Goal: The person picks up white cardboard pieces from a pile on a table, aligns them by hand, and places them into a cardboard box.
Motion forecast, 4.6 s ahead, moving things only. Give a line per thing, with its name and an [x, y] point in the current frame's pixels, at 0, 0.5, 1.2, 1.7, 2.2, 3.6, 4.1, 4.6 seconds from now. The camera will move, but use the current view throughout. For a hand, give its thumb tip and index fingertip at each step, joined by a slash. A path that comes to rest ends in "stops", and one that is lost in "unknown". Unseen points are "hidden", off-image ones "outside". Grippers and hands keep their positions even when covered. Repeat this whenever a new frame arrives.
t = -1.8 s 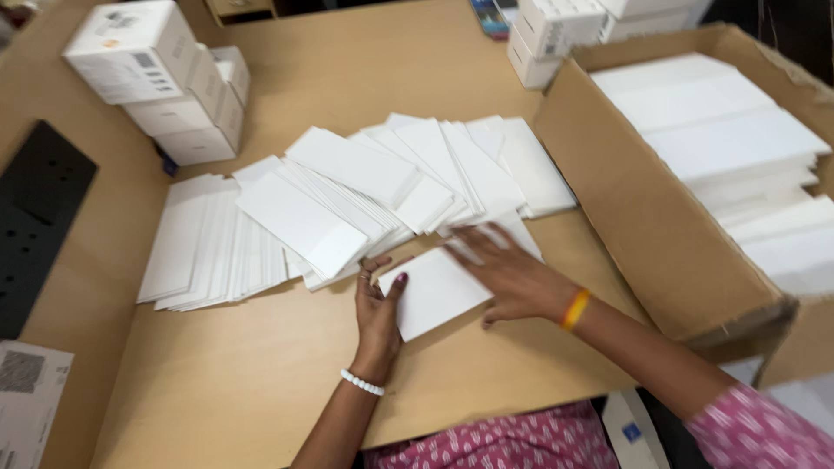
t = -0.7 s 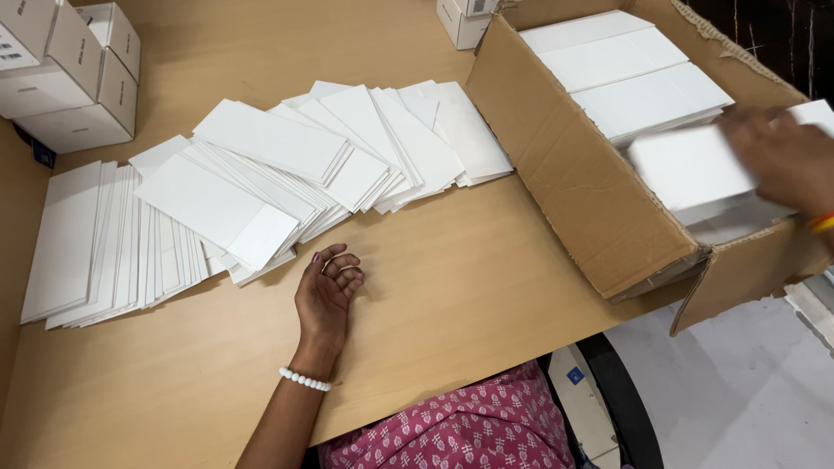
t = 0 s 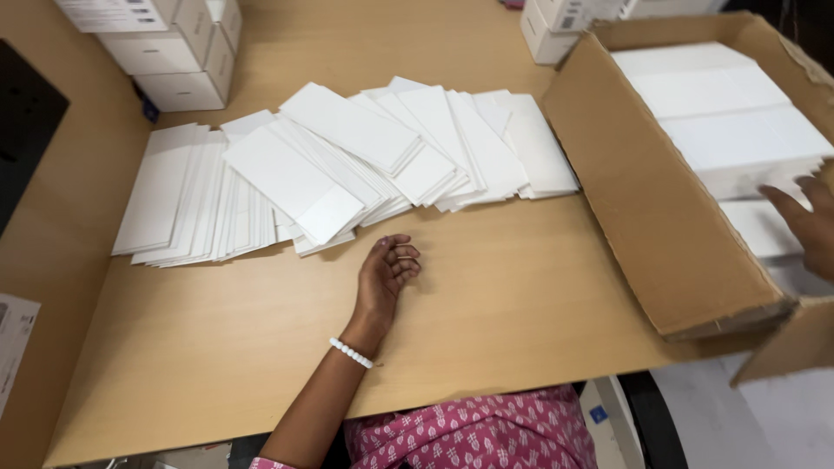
stack of white cardboard pieces: [777, 227] [749, 224] stops
stack of white cardboard pieces: [349, 126] [349, 126] [382, 157] [395, 168] [408, 186] [403, 194] [428, 200] [445, 208]
left hand: [384, 242]/[407, 242] [398, 254]/[395, 241] [404, 251]/[404, 231] [412, 206]/[385, 185] [407, 213]/[379, 191] [404, 208]/[374, 194] [351, 202]/[318, 188] [365, 207]/[364, 203]
right hand: [813, 240]/[769, 180] [444, 206]/[453, 168] [417, 215]/[431, 176] [455, 217]/[457, 187] [482, 208]/[476, 196] [478, 231]/[455, 206] [493, 205]/[502, 202] [505, 197]/[508, 183]

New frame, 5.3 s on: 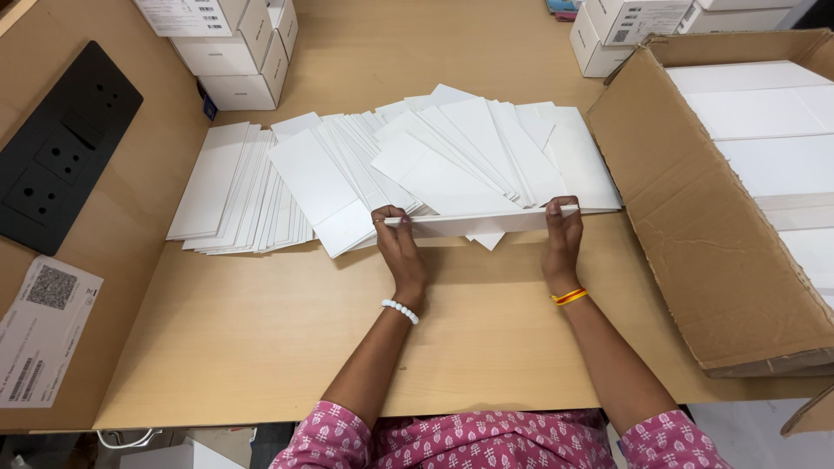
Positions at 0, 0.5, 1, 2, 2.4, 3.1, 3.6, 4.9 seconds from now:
stack of white cardboard pieces: [482, 223] [489, 225] [500, 249] stops
left hand: [403, 217]/[402, 216] [415, 212]/[414, 219] [424, 230]/[414, 223] [429, 233]/[429, 230] [427, 232]/[426, 230] [428, 230]/[425, 230] [425, 231]/[424, 232] [471, 256]/[465, 236]
right hand: [552, 204]/[550, 206] [567, 205]/[565, 207] [574, 223]/[571, 229] [572, 226]/[570, 227] [568, 223]/[566, 225] [572, 224]/[568, 229] [567, 224]/[565, 228] [566, 223]/[564, 224]

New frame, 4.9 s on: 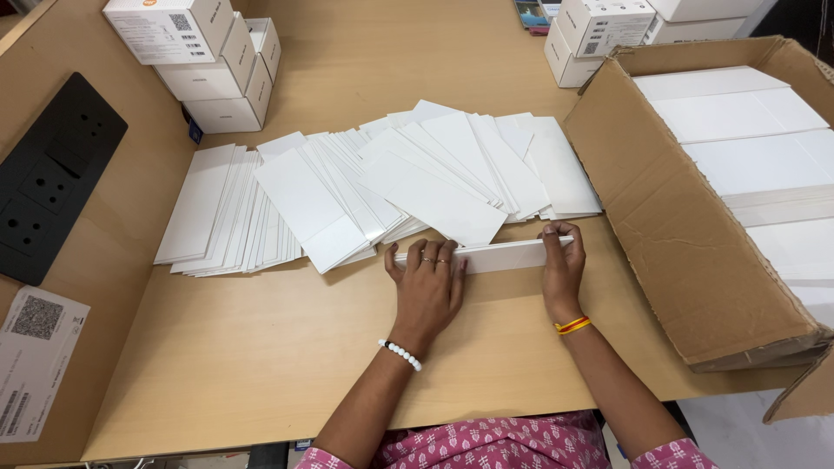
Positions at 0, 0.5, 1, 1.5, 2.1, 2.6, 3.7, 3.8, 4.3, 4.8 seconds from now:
stack of white cardboard pieces: [485, 257] [489, 254] [485, 264] [533, 239] outside [821, 236] [756, 235] [756, 235] [756, 235] hidden
stack of glossy white cardboard pieces: [310, 210] [310, 210] [310, 210] [310, 210] [310, 210] [310, 210] [310, 210] [310, 210] [316, 197] [369, 191]
stack of white cardboard pieces: [433, 197] [433, 197] [433, 197] [433, 197] [433, 197] [433, 197] [433, 197] [433, 197] [425, 191] [454, 177]
left hand: [458, 264]/[451, 245] [453, 262]/[454, 248] [462, 288]/[477, 273] [454, 277]/[438, 256] [456, 271]/[454, 255] [456, 269]/[455, 259] [448, 259]/[433, 222] [434, 249]/[417, 212] [372, 229]/[318, 213] [419, 236]/[377, 204]
right hand: [549, 228]/[546, 229] [557, 230]/[553, 231] [495, 274]/[486, 253] [573, 253]/[554, 233] outside [821, 274]/[787, 234] [525, 211]/[532, 196] [508, 218]/[519, 196] [456, 251]/[470, 205] [481, 216]/[499, 200]

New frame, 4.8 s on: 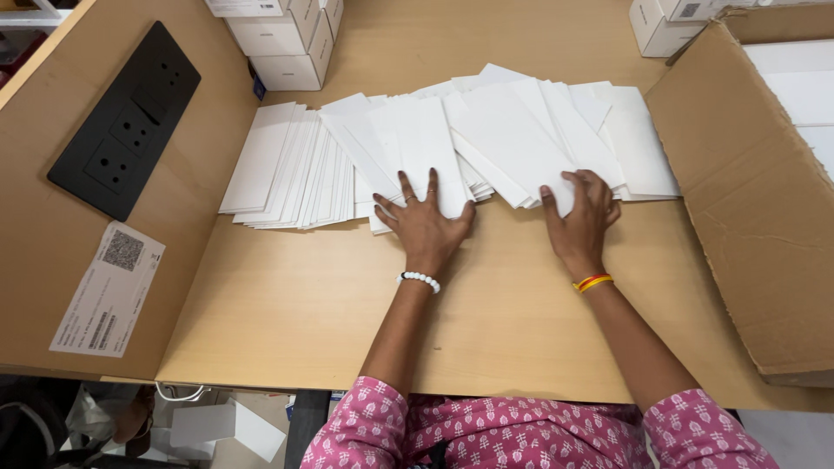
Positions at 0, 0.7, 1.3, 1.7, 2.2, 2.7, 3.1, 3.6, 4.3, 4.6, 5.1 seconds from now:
stack of glossy white cardboard pieces: [427, 156] [484, 153] [451, 205] [408, 197] [363, 247] [371, 250] [369, 250] [354, 236] [361, 230] stops
stack of white cardboard pieces: [517, 147] [544, 129] [544, 129] [544, 129] [522, 132] [485, 183] [481, 190] [474, 175] [496, 183] [500, 187] [513, 211]
left hand: [473, 207]/[433, 171] [520, 215]/[485, 171] [488, 168]/[478, 128] [478, 195]/[473, 167] [433, 269]/[432, 237] [431, 251]/[435, 229] [411, 228]/[407, 201] [388, 189]/[378, 174] [416, 187]/[396, 154] [426, 195]/[402, 159] [430, 210]/[424, 171]
right hand: [541, 191]/[563, 176] [545, 191]/[556, 175] [496, 240]/[495, 202] [511, 221]/[514, 206] [530, 202]/[528, 179] [496, 250]/[489, 243] [511, 237]/[506, 226] [541, 209]/[526, 192] [563, 206]/[564, 199] [562, 212]/[564, 200] [572, 205]/[593, 189]

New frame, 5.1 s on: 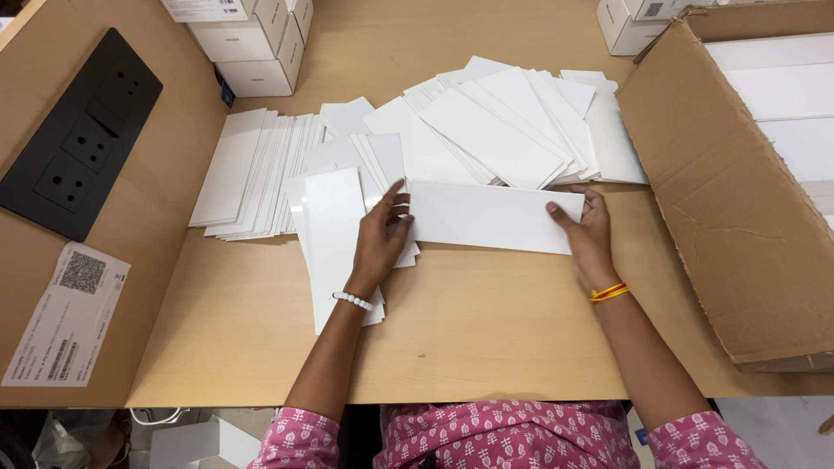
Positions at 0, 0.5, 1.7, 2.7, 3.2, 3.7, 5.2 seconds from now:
stack of white cardboard pieces: [493, 216] [508, 218] [521, 220] [521, 229] [519, 235] [542, 229] outside
left hand: [409, 218]/[401, 179] [426, 231]/[432, 198] [433, 242]/[442, 225] [445, 250]/[441, 235] [448, 252]/[441, 241] [445, 257]/[443, 214] [436, 236]/[437, 219]
right hand: [551, 206]/[570, 189] [575, 200]/[588, 180] [524, 226]/[521, 218] [515, 237]/[510, 217] [512, 239]/[511, 221] [552, 233]/[541, 223] outside

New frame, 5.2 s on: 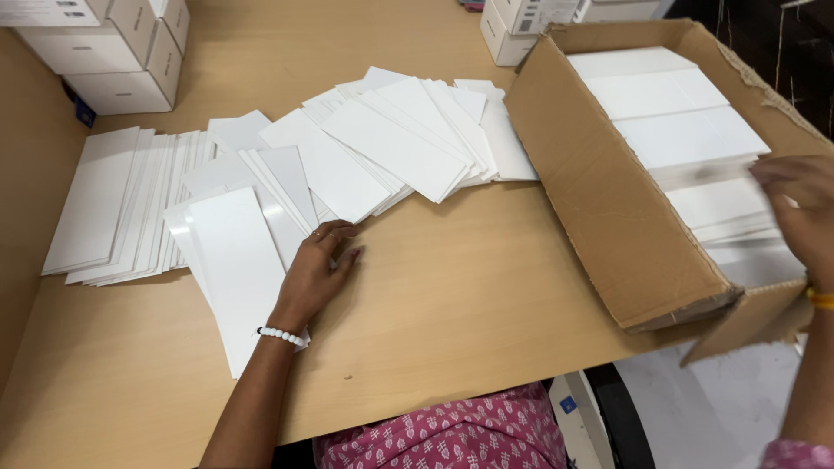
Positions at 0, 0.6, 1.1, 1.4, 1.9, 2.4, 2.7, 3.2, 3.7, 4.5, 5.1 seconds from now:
stack of white cardboard pieces: [394, 149] [394, 149] [397, 151] [399, 153] [415, 154] [421, 185] [415, 207] [431, 229] [438, 233] stops
left hand: [357, 251]/[356, 234] [359, 254]/[357, 240] [361, 253]/[361, 241] [362, 253]/[362, 239] [362, 254]/[362, 240] [354, 239]/[336, 206] [338, 225]/[309, 196] [345, 233]/[342, 230] [361, 246]/[355, 239] stops
right hand: [760, 180]/[750, 178] [430, 206]/[455, 164] [428, 204]/[462, 161] [430, 203]/[456, 176] [454, 188]/[469, 176] [499, 186]/[486, 187] [502, 202]/[487, 207] [505, 205]/[504, 230] [517, 206]/[509, 207] stops

